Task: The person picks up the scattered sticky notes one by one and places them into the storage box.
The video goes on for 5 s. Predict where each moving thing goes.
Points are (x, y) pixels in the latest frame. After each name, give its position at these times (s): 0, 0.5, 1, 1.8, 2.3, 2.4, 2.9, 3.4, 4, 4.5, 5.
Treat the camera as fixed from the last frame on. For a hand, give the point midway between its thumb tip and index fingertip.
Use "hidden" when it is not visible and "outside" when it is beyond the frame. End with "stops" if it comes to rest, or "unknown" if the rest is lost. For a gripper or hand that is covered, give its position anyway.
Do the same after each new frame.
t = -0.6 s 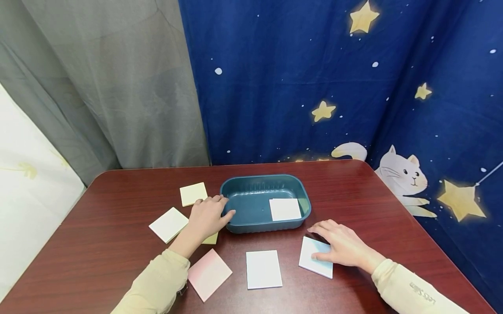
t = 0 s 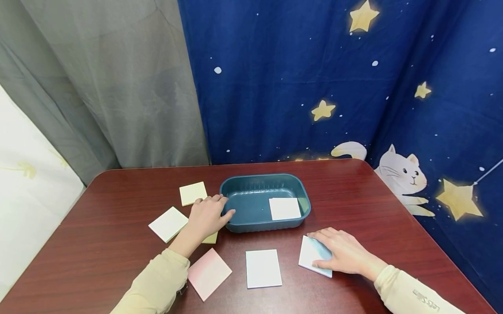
light blue sticky note pad: (316, 256) (316, 258) (315, 257) (316, 258) (315, 259) (315, 259) (315, 254) (313, 244) (313, 227) (311, 217) (309, 210)
right hand: (306, 251) (306, 255) (303, 256) (306, 249) (309, 245) (309, 245) (307, 241) (305, 230) (305, 213) (303, 204) (302, 196)

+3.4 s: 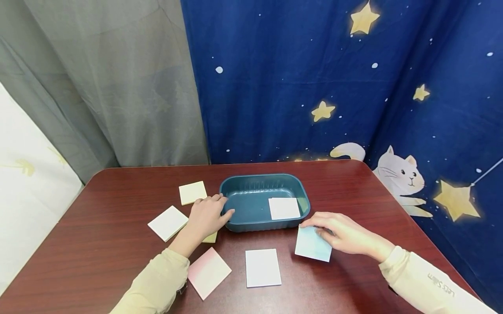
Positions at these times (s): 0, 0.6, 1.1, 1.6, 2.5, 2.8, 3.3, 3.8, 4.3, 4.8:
light blue sticky note pad: (314, 243) (314, 226) (311, 217) (310, 209) (305, 199) (302, 195) (297, 194) (294, 196) (290, 198) (287, 203)
right hand: (306, 229) (306, 213) (303, 204) (303, 196) (296, 184) (293, 181) (288, 181) (283, 183) (280, 185) (277, 190)

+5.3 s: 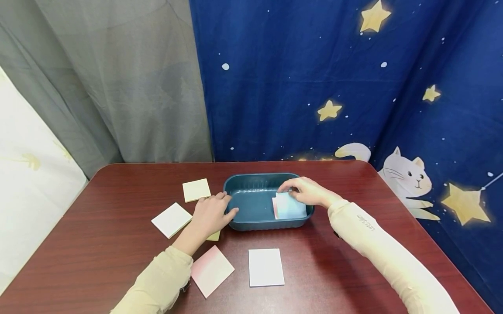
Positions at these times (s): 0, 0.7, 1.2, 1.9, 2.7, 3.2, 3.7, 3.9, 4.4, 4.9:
right hand: (280, 192) (277, 190) (276, 191) (276, 192) (276, 189) (276, 193) (279, 197) (280, 199) (283, 204) (282, 208)

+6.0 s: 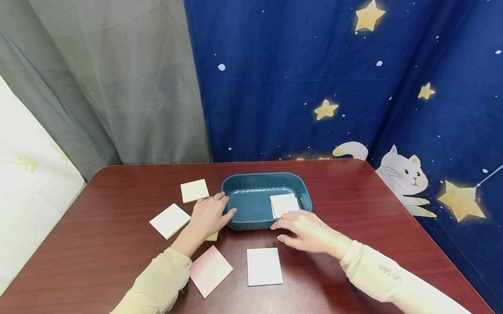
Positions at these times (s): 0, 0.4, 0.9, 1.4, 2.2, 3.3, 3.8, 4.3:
right hand: (271, 235) (267, 250) (263, 258) (261, 264) (260, 269) (259, 270) (261, 261) (264, 254)

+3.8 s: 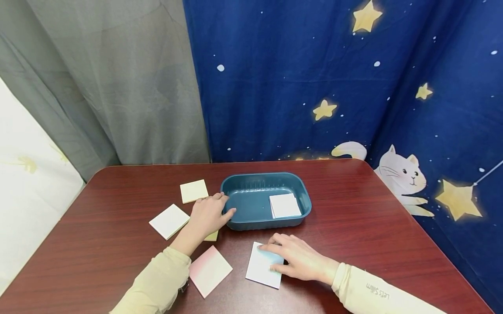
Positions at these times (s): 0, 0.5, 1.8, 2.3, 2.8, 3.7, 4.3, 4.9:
light blue sticky note pad: (266, 265) (266, 266) (278, 255) (283, 246) (286, 233) (290, 214) (292, 203) (291, 194)
right hand: (260, 261) (263, 254) (273, 241) (277, 232) (280, 219) (284, 201) (286, 190) (287, 179)

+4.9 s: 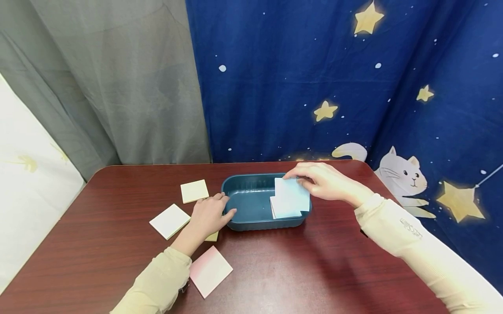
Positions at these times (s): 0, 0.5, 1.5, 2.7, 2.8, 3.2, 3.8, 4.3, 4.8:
light blue sticky note pad: (292, 194) (292, 191) (288, 200) (288, 205) stops
left hand: (227, 206) (227, 205) (227, 205) (228, 206) (228, 205) (228, 206) (228, 205) (228, 205) (220, 228)
right hand: (288, 180) (287, 176) (283, 187) (283, 193) (283, 193) (284, 192) (293, 195) (293, 202) (293, 204)

